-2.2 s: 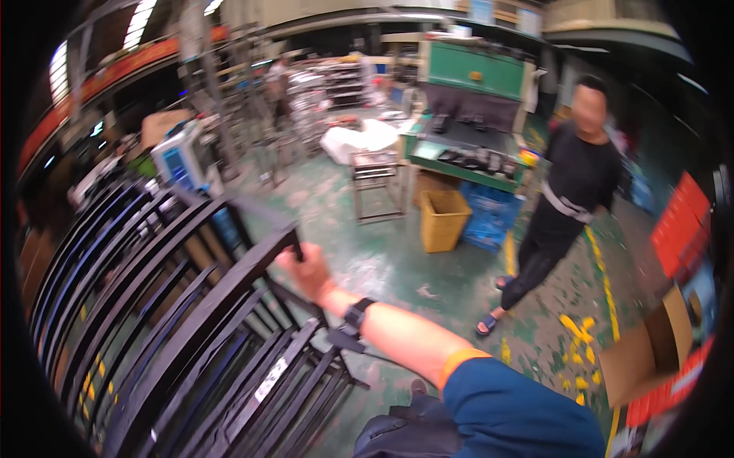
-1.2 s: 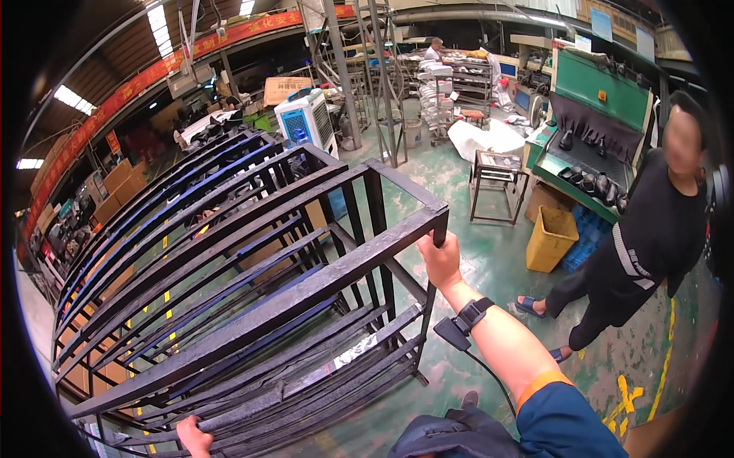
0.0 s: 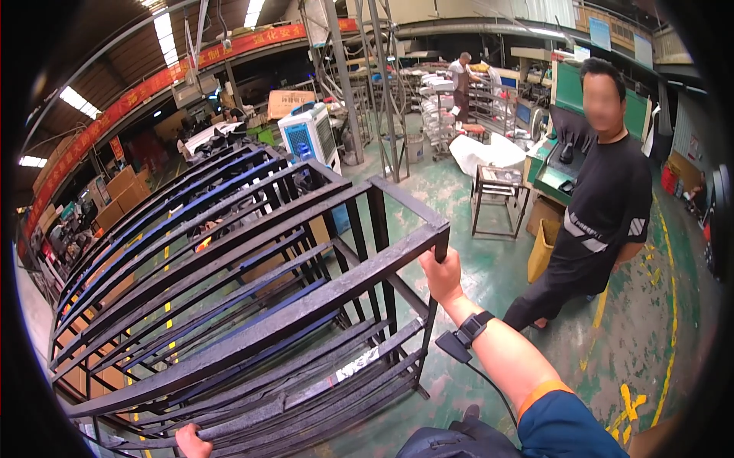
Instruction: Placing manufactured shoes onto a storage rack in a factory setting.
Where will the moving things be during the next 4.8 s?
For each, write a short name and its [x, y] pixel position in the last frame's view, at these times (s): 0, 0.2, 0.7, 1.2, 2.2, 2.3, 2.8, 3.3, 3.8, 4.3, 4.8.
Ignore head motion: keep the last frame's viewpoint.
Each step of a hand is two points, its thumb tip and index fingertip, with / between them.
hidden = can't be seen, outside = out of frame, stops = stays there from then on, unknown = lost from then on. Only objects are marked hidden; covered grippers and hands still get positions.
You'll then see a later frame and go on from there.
black metal shoe rack: [275, 338] [275, 337] [279, 341] [312, 326] [352, 296] [356, 288] [359, 272] [382, 242] [408, 202] [416, 188] [419, 195]
left hand: [203, 443]/[194, 431] [203, 442]/[196, 431] [206, 444]/[199, 436] [215, 455]/[207, 443] outside outside outside outside [444, 382]/[429, 393] [474, 339]/[457, 348] [490, 358]/[478, 368]
right hand: [420, 254]/[420, 258] [421, 253]/[420, 258] [422, 253]/[424, 260] [431, 243]/[432, 253] [441, 201]/[438, 206] [438, 196]/[435, 200] [429, 178]/[426, 182] [432, 158]/[429, 162] [433, 137]/[432, 142] stops

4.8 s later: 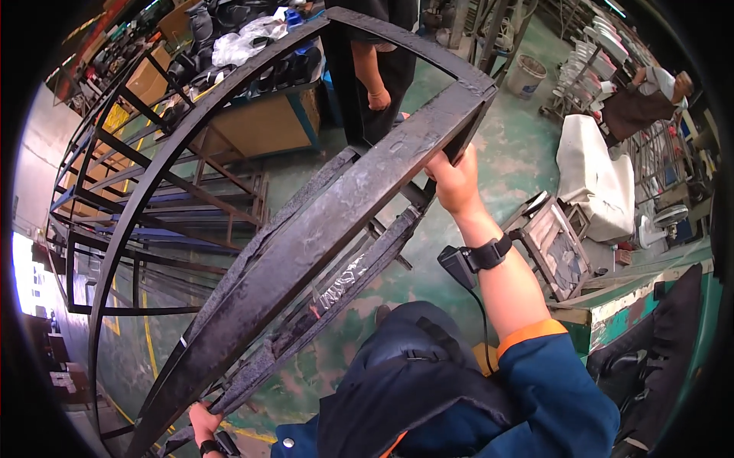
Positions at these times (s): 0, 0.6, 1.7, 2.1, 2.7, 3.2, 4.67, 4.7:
black metal shoe rack: [292, 235] [347, 203] [382, 166] [382, 155] [439, 122] [476, 108] [529, 97] [531, 96]
left hand: [217, 412]/[210, 406] [266, 400]/[254, 390] [311, 369]/[291, 351] [291, 378]/[280, 381] [323, 328]/[303, 330] [443, 201]/[415, 191] [543, 111]/[544, 93] [543, 108]/[543, 90]
right hand: [425, 146]/[416, 146] [524, 98]/[508, 95] [521, 133]/[506, 136] [499, 144]/[495, 146] [545, 125]/[543, 128] [594, 119]/[589, 117] [623, 314]/[632, 316] [623, 314]/[631, 316]

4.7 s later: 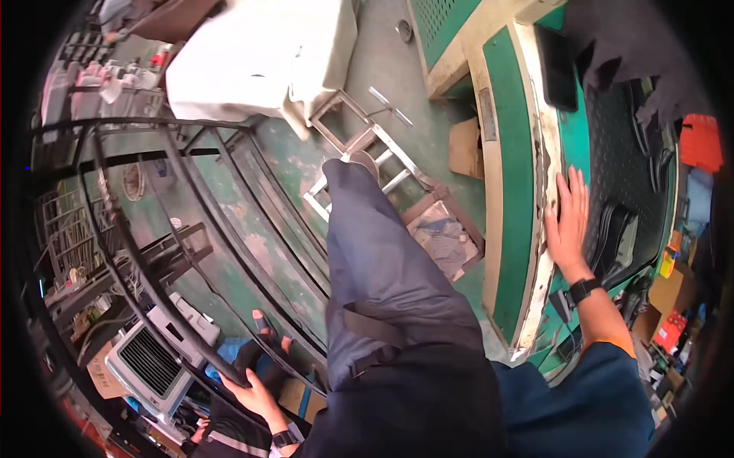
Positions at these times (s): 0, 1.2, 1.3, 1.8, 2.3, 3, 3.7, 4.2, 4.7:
black metal shoe rack: [183, 246] [223, 261] [221, 258] [223, 270] stops
T-shaped metal hook tool: [390, 106] [390, 106] [390, 106] [390, 106] [387, 106] [328, 138] [339, 189] [339, 181] [340, 180]
left hand: [245, 369]/[219, 367] [236, 364]/[227, 375] [238, 365]/[229, 377] [265, 311]/[241, 302] [305, 233]/[299, 221] [298, 246]/[287, 235] [300, 234]/[290, 225] stops
right hand: [551, 209]/[563, 175] [540, 135]/[536, 110] [467, 104]/[457, 81] [384, 134]/[392, 126] [400, 101]/[401, 103] [366, 126]/[362, 122] [356, 161]/[356, 159] [349, 151]/[348, 147] [347, 156]/[347, 153]

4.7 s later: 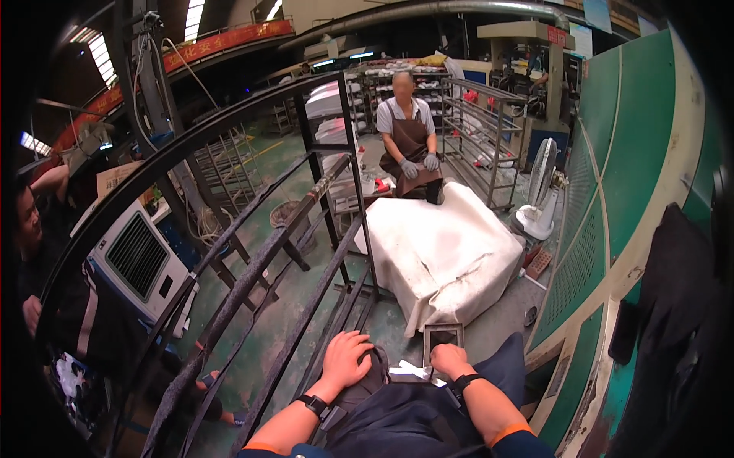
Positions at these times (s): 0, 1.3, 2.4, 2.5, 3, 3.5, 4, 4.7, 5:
T-shaped metal hook tool: [413, 370] hidden [430, 368] stops
black leather shoe: hidden hidden [472, 403] [457, 396] [429, 402] [423, 402] [408, 404] [426, 387] [418, 390]
left hand: [369, 358]/[371, 346] [383, 346]/[386, 339] [451, 376]/[471, 371] [437, 373]/[458, 376] [441, 342]/[437, 341] [443, 342]/[454, 354] [436, 362]/[448, 362] [410, 380]/[432, 389] [402, 387]/[427, 394]

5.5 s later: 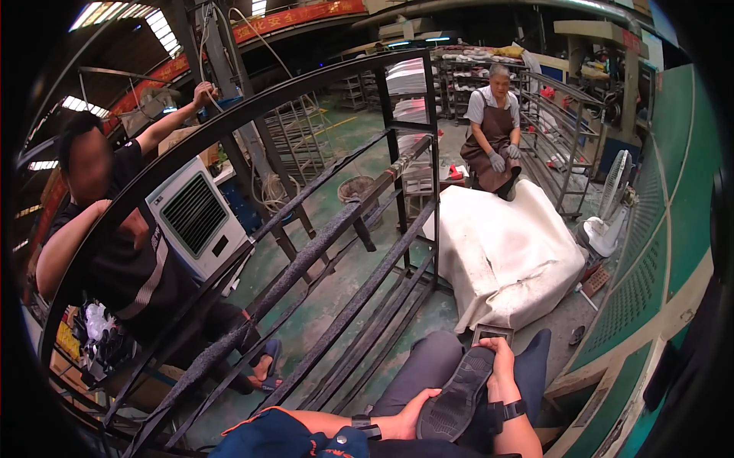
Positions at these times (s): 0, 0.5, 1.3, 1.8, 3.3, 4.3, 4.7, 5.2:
black leather shoe: [456, 395] [446, 394] [386, 330] [306, 258] hidden [297, 227] stops
black leather shoe: hidden hidden hidden hidden hidden [471, 403] [454, 397] [452, 402]
left hand: [441, 394]/[463, 404] [432, 389]/[462, 405] [367, 376]/[372, 316] [358, 316]/[334, 303] [427, 332]/[431, 324] [460, 385]/[475, 397] [470, 355]/[464, 345] [480, 357]/[493, 364]
right hand: [493, 340]/[482, 342] [496, 350]/[490, 348] [484, 295]/[460, 303] [381, 311]/[369, 274] unknown

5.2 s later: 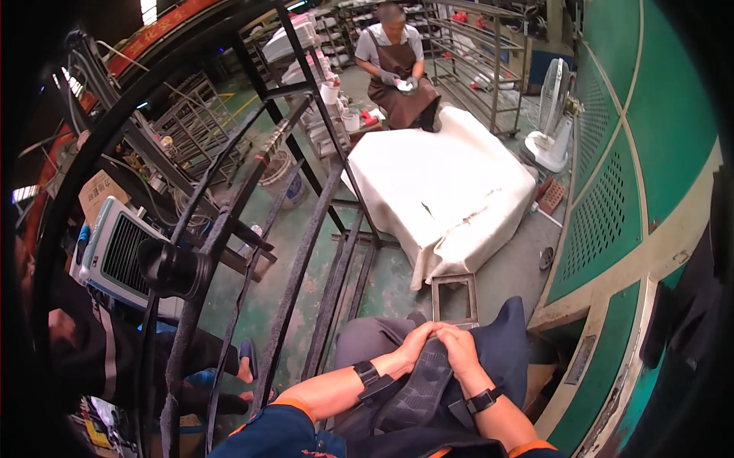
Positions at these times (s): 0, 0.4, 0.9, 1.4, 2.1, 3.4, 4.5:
black leather shoe: [420, 384] [417, 395] [447, 359] [436, 356] [434, 359] [422, 375] [349, 349]
left hand: [437, 327]/[454, 330] [437, 338]/[457, 338] [423, 348]/[439, 333] [401, 354]/[430, 336] [399, 357]/[427, 339] [401, 382]/[409, 358] [332, 392]/[303, 328]
right hand: [440, 335]/[432, 336] [439, 346]/[434, 345] [488, 287]/[469, 294] [485, 295]/[462, 295] [480, 294]/[465, 299] [477, 301]/[453, 299] [405, 309]/[375, 321]

